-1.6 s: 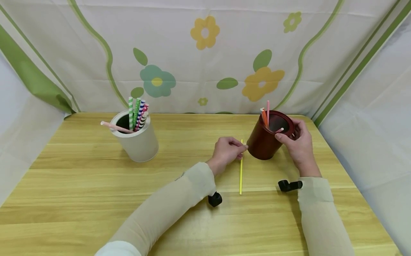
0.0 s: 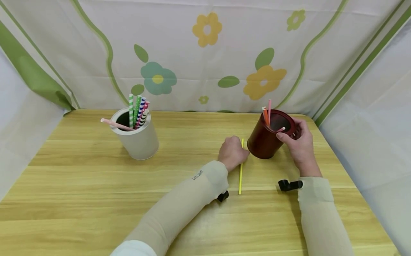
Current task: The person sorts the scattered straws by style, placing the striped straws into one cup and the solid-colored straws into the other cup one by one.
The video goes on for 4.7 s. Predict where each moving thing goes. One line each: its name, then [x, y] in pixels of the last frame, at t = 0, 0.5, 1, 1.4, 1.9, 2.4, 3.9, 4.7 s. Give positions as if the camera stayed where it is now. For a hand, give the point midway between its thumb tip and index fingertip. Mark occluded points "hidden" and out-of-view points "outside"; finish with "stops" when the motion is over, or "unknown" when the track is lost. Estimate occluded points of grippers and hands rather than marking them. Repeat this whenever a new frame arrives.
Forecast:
yellow straw: [241, 166] [242, 164] [241, 162] [241, 160] [239, 155] [242, 141] [260, 102] [269, 114]
left hand: [243, 154] [245, 149] [241, 146] [239, 145] [237, 140] [237, 128] [257, 92] [272, 113]

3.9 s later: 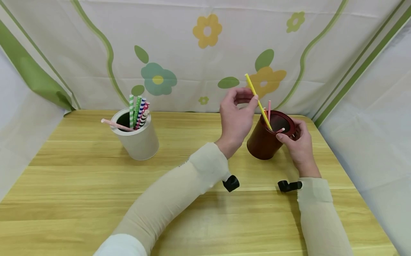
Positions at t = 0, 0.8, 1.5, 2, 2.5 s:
yellow straw: [259, 103] [269, 115] [268, 115] [268, 118] [268, 118]
left hand: [257, 93] [272, 113] [270, 116] [266, 119] [236, 134]

